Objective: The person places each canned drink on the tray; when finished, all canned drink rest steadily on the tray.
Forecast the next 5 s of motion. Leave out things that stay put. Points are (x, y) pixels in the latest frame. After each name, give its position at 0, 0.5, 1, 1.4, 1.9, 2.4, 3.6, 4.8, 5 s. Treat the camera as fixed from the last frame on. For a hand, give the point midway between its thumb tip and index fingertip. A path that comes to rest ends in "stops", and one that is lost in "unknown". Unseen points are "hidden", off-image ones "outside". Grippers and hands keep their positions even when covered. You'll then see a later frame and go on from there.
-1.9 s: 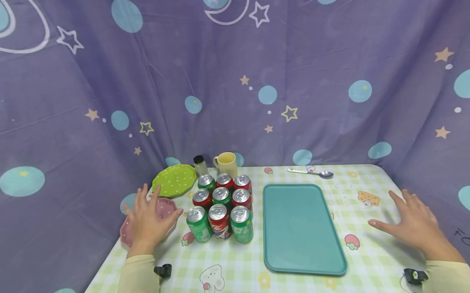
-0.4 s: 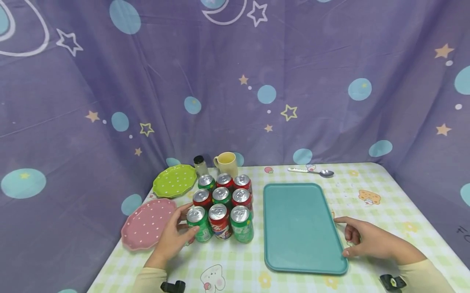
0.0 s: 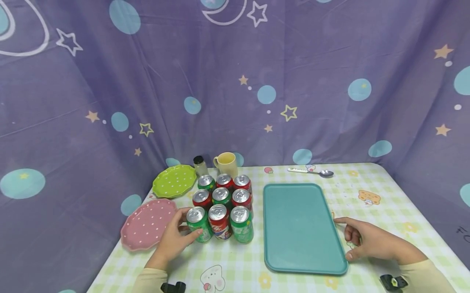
green soda can: (199, 224) (198, 223) (181, 212) (197, 194) (263, 186) (299, 192) (317, 190) stops
left hand: (194, 220) (193, 220) (173, 208) (188, 189) (256, 180) (295, 186) (314, 183) (306, 184) (289, 193)

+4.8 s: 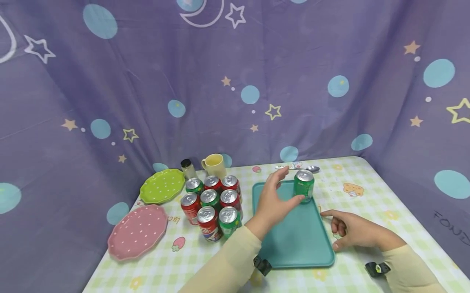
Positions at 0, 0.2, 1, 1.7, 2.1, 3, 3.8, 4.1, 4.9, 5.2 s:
red cola can with blue print: (209, 224) (209, 224) (209, 224) (209, 224) (209, 224) (206, 224) (193, 213) (194, 208) (253, 193) (273, 194)
left hand: (290, 180) (274, 190) (186, 205) (188, 214) (199, 220) (205, 223) (190, 213) (191, 205) (249, 190) (269, 190)

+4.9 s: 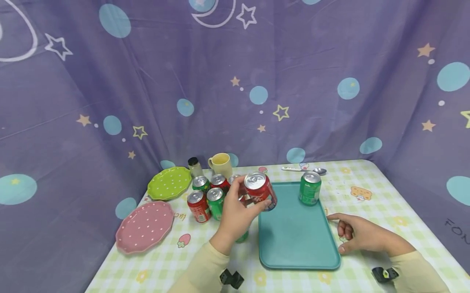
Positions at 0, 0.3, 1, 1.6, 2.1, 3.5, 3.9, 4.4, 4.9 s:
red cola can with blue print: (261, 191) (280, 193) (288, 188) stops
green soda can: (242, 236) (242, 236) (242, 236) (242, 236) (242, 236) (242, 236) (242, 236) (234, 225) (236, 225)
left hand: (256, 189) (275, 190) (284, 186) (286, 184) (285, 183) (253, 198) (233, 209) (230, 219) (231, 222)

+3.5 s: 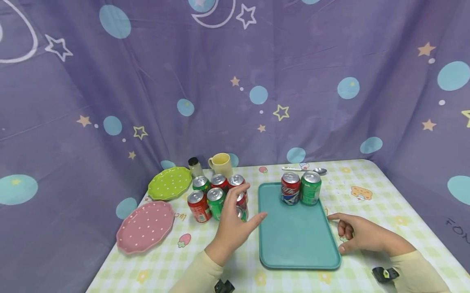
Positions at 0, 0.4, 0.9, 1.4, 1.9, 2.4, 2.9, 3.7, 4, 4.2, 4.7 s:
green soda can: (241, 215) (241, 215) (233, 225) (235, 225) (235, 225) (235, 223) (247, 217) (272, 193) (272, 189) stops
left hand: (253, 198) (233, 209) (230, 219) (231, 222) (232, 222) (231, 220) (244, 214) (267, 191) (268, 188) stops

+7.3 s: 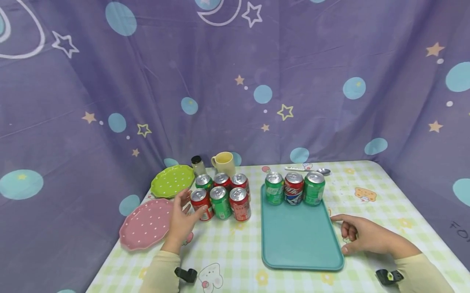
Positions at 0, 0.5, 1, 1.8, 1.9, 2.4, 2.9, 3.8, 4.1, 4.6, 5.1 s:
red cola can: (202, 204) (201, 204) (200, 204) (195, 193) (201, 190) (246, 187) (285, 196) (317, 204) stops
left hand: (191, 197) (198, 201) (195, 201) (192, 192) (198, 191) (244, 187) (281, 194) (313, 201) (312, 200) (314, 200) (307, 195)

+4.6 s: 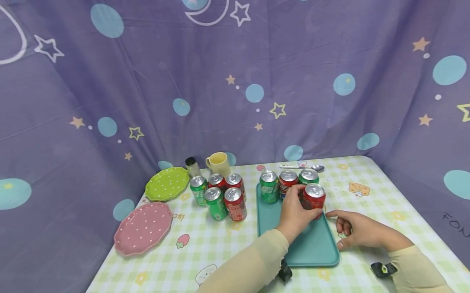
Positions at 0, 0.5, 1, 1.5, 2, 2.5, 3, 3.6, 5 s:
green soda can: (216, 203) (216, 203) (216, 203) (216, 203) (216, 203) (215, 203) (215, 203) (204, 198) (270, 202)
left hand: (308, 198) (301, 193) (267, 186) (220, 193) (207, 201) (210, 204) (211, 205) (201, 199) (266, 201)

